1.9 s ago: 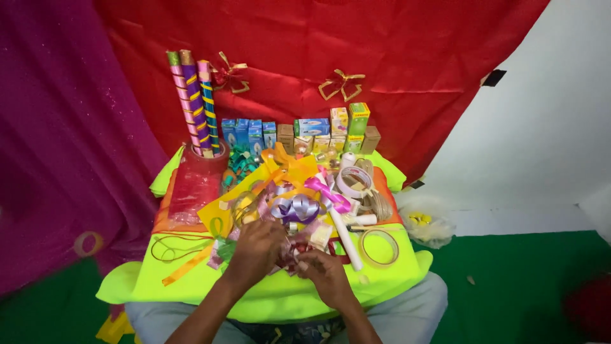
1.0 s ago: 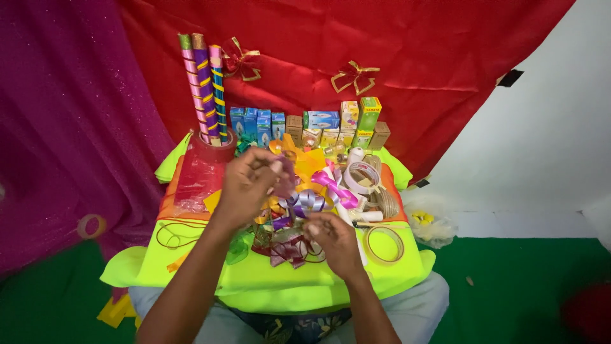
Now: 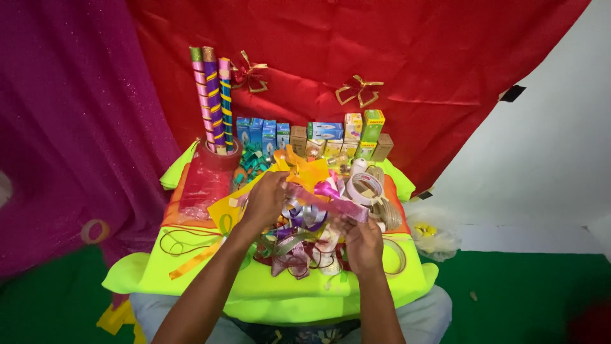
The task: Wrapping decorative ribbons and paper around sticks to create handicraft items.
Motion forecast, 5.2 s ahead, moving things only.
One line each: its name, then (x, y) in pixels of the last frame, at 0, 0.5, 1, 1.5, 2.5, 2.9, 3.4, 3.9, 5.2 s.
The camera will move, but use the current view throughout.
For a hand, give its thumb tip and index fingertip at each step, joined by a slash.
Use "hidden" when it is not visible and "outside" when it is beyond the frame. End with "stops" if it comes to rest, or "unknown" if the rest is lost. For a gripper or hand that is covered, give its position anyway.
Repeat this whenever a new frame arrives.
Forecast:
mauve satin ribbon: (327, 204) (310, 202) (303, 173) (309, 175) (289, 84) (261, 139) (235, 210) (218, 230) (249, 235)
white stick: (360, 239) (360, 239) (360, 239) (360, 239) (360, 239) (360, 239) (358, 240) (340, 225) (313, 217)
left hand: (282, 185)/(288, 175) (285, 170)/(287, 169) (315, 117)/(316, 112) (332, 110)/(323, 97) (290, 5)/(292, 5) (253, 82)/(254, 84) (233, 191)/(237, 174) (198, 207)/(199, 196) (285, 241)/(291, 229)
right hand: (362, 215)/(352, 212) (330, 229)/(328, 218) (343, 217)/(338, 208) (317, 207)/(321, 175) (319, 204)/(318, 193) (352, 211)/(350, 202) (361, 244)/(360, 232) (346, 239)/(351, 224) (322, 256)/(319, 244)

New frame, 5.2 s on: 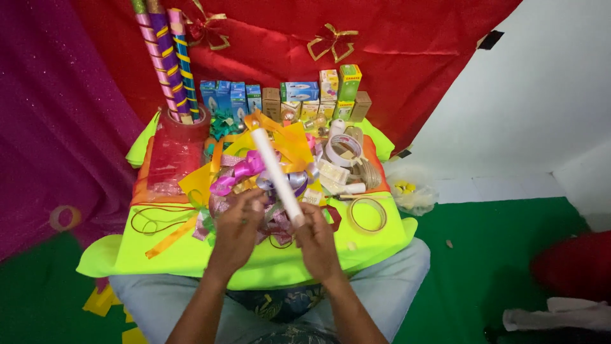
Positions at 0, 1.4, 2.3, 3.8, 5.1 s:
white stick: (277, 176) (198, 207) (195, 209) (323, 177) (310, 186)
large yellow paper sheet: (205, 178) (205, 178) (205, 178) (205, 178) (242, 99)
orange satin ribbon: (173, 238) (173, 238) (173, 238) (202, 125) (165, 140)
tangle of glittery pink ribbons: (272, 220) (247, 205) (237, 195) stops
left hand: (258, 207)/(265, 194) (209, 209)/(214, 202) (216, 218)/(219, 207) (193, 65)/(193, 63) (229, 83)/(222, 93)
right hand: (298, 219)/(295, 207) (265, 192)/(257, 176) (263, 229)/(258, 206) (299, 218)/(298, 215) (291, 223)/(289, 222)

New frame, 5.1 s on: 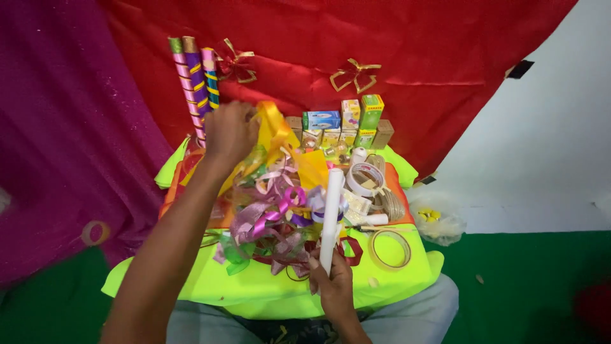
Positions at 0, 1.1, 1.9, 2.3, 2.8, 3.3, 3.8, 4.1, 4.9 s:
white stick: (331, 222) (364, 188) (384, 204) (340, 213) (312, 220) (340, 231) (236, 320) (306, 223) (314, 121)
large yellow paper sheet: (267, 136) (290, 171) (228, 145) (236, 238) (243, 250) (251, 249) (218, 265) (208, 269) (214, 272)
left hand: (255, 119)/(248, 128) (275, 127)/(280, 123) (190, 125)/(188, 128) (233, 273)/(242, 273) (243, 292)/(253, 289) (225, 292)/(212, 278) (202, 279)/(231, 258) (189, 272)/(222, 245) (196, 280)/(228, 260)
right hand: (310, 259)/(309, 258) (317, 206)/(324, 189) (336, 224)/(347, 230) (316, 249)/(321, 249) (287, 263)/(296, 264) (298, 264)/(310, 270) (252, 335)/(258, 321) (297, 269)/(293, 265) (324, 158)/(332, 150)

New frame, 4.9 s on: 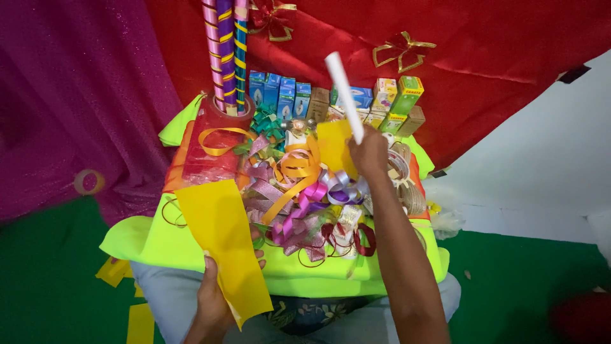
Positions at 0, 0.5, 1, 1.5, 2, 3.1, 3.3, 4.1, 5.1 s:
white stick: (346, 98) (496, 58) (434, 141) (386, 150) (234, 169) (354, 167) (295, 207) (268, 217) (248, 198)
large yellow paper sheet: (225, 248) (234, 249) (237, 252) (229, 250) (215, 255) (246, 219) (259, 214) (279, 203) (239, 202)
small yellow paper sheet: (334, 146) (382, 114) (370, 170) (363, 192) (368, 195) stops
tangle of glittery pink ribbons: (279, 215) (279, 215) (279, 215) (279, 215) (269, 211) (308, 180) stops
left hand: (206, 255)/(239, 236) (213, 254)/(249, 233) (214, 255)/(252, 234) (208, 255)/(244, 230) (193, 262)/(229, 235) (211, 236)/(268, 208) (218, 239)/(279, 220) (273, 212)/(292, 204) (226, 222)/(266, 189)
right hand: (351, 141)/(359, 133) (417, 92)/(430, 104) (401, 181)/(397, 173) (374, 192)/(380, 181) (279, 198)/(271, 185) (335, 225)/(328, 218) (295, 257)/(306, 239) (292, 263)/(283, 238) (295, 261)/(297, 248)

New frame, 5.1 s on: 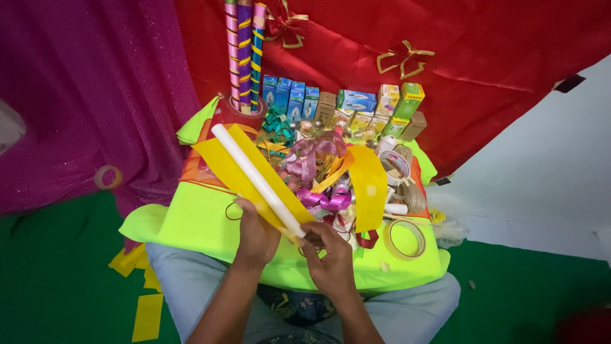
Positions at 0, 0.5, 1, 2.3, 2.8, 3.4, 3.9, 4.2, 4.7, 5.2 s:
white stick: (259, 181) (259, 180) (263, 182) (262, 201) (238, 195) (236, 195) (231, 194) (226, 202) (228, 197) (229, 197)
large yellow paper sheet: (250, 183) (250, 185) (253, 187) (242, 191) (236, 199) (234, 200) (221, 190) (223, 201) (225, 195) (227, 196)
left hand: (239, 200)/(275, 175) (226, 213)/(270, 179) (227, 211)/(275, 175) (255, 198)/(264, 187) (225, 201)/(245, 180) (228, 202)/(247, 188) (221, 204)/(240, 190) (234, 207)/(237, 193) (220, 200)/(245, 193) (233, 198)/(238, 189)
right hand: (299, 240)/(302, 228) (300, 234)/(304, 221) (299, 233)/(316, 210) (302, 235)/(303, 219) (294, 242)/(299, 223) (294, 244)/(294, 234) (297, 253)/(297, 228) (292, 243)/(296, 235) (294, 242)/(304, 226) (296, 242)/(301, 231)

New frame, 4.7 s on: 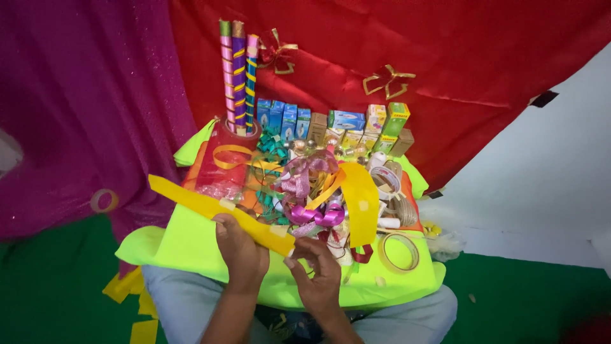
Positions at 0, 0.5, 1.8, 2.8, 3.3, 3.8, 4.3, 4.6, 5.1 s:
white stick: (224, 216) (225, 216) (232, 208) (245, 213) (250, 209) (251, 205) (270, 201) (298, 184) (288, 186)
large yellow paper sheet: (221, 214) (223, 215) (232, 205) (248, 205) (251, 203) (251, 203) (270, 201) (299, 186) (288, 187)
left hand: (216, 219)/(240, 212) (229, 217)/(233, 208) (232, 223)/(224, 197) (261, 215)/(257, 207) (264, 209)/(264, 203) (264, 206)/(256, 202) (276, 209)/(275, 198) (305, 214)/(308, 198) (297, 211)/(300, 199)
right hand: (289, 259)/(298, 242) (290, 258)/(295, 248) (291, 256)/(297, 241) (297, 250)/(300, 252) (298, 249)/(301, 255) (296, 251)/(300, 243) (301, 252)/(305, 247) (317, 246)/(321, 245) (316, 247)/(315, 249)

